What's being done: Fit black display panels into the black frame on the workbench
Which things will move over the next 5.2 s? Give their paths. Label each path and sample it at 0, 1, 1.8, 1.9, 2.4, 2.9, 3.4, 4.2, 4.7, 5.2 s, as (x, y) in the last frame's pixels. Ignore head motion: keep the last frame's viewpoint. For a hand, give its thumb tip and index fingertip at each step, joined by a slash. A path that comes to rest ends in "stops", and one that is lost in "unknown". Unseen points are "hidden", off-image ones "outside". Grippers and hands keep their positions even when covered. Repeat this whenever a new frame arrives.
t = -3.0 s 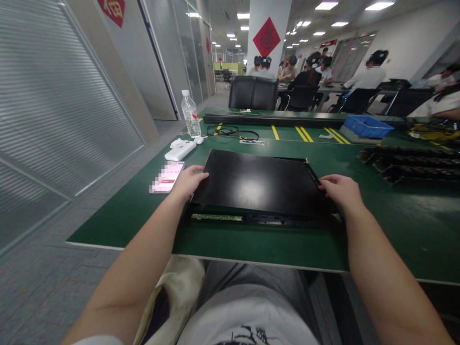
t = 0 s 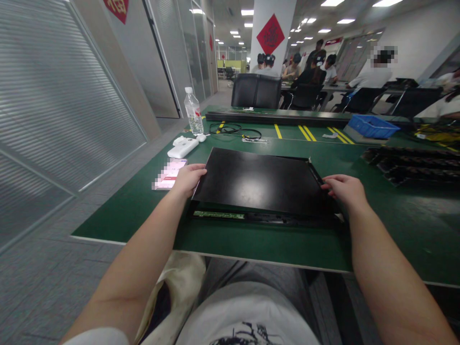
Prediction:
left hand: (207, 173)/(208, 166) (211, 177)/(208, 176) (212, 180)/(209, 178) (212, 180)/(208, 178) (213, 180)/(208, 177) (217, 184)/(213, 173) (216, 199)/(220, 181) (206, 210)/(218, 180) (205, 209)/(218, 180) (202, 209)/(218, 183)
right hand: (326, 182)/(322, 182) (326, 183)/(322, 182) (324, 181)/(323, 182) (324, 181)/(323, 181) (325, 181)/(323, 181) (325, 183)/(322, 182) (325, 182)/(322, 181) (311, 189)/(306, 184) stops

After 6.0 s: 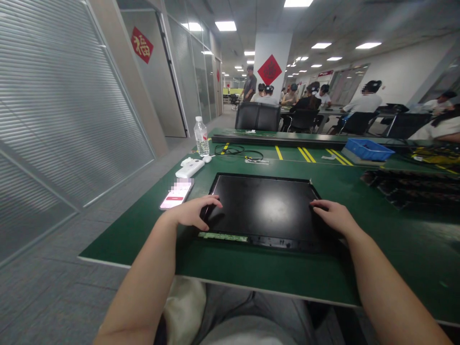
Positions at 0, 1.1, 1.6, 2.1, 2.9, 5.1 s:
black display panel: (263, 206) (263, 205) (264, 205) (264, 206) (264, 201) (289, 183)
left hand: (205, 230)/(220, 209) (208, 198)/(213, 194) (209, 199)/(216, 196) (209, 199)/(215, 191) (209, 190)/(210, 184) (211, 185)/(213, 184)
right hand: (314, 209)/(309, 206) (325, 212)/(318, 204) (324, 213)/(317, 206) (326, 214)/(317, 205) (324, 210)/(318, 205) (353, 193)/(356, 186)

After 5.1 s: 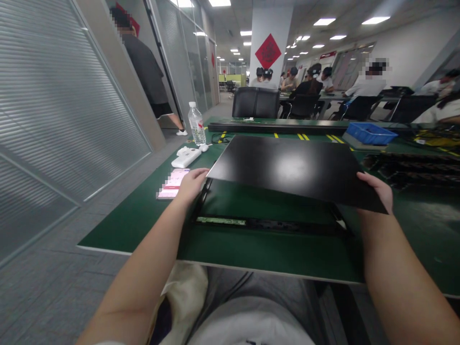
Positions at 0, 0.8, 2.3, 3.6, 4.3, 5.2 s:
black display panel: (289, 169) (361, 173) (352, 175) (322, 160) (279, 175) (267, 164)
left hand: (209, 173)/(211, 172) (205, 190)/(212, 183) (205, 192)/(213, 184) (209, 184)/(212, 178) (208, 171)/(211, 173) (206, 167)/(201, 162)
right hand: (354, 176)/(357, 169) (385, 188)/(406, 191) (359, 197)/(374, 193) (354, 176)/(364, 175) unknown

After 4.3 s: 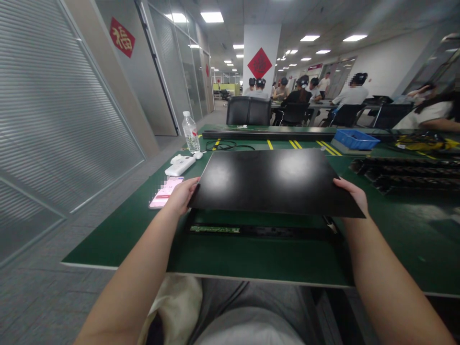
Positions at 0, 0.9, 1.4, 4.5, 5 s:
black display panel: (272, 181) (258, 171) (260, 183) (260, 189) (260, 190)
left hand: (202, 179)/(204, 181) (198, 176)/(194, 170) (206, 180)/(201, 178) (215, 191)/(206, 182) (215, 191)/(205, 183)

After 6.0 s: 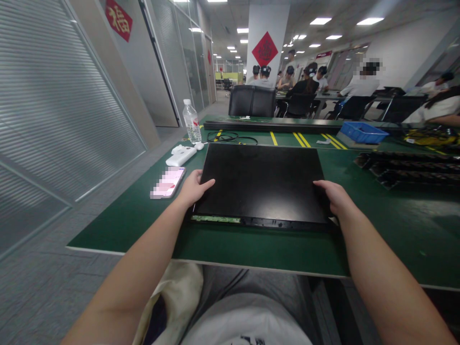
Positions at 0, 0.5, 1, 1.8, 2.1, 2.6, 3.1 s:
left hand: (216, 182)/(207, 174) (216, 181)/(207, 174) (216, 181)/(207, 173) (215, 178)/(206, 172) (211, 176)/(204, 169) (203, 177)/(202, 173) (204, 181)/(203, 174)

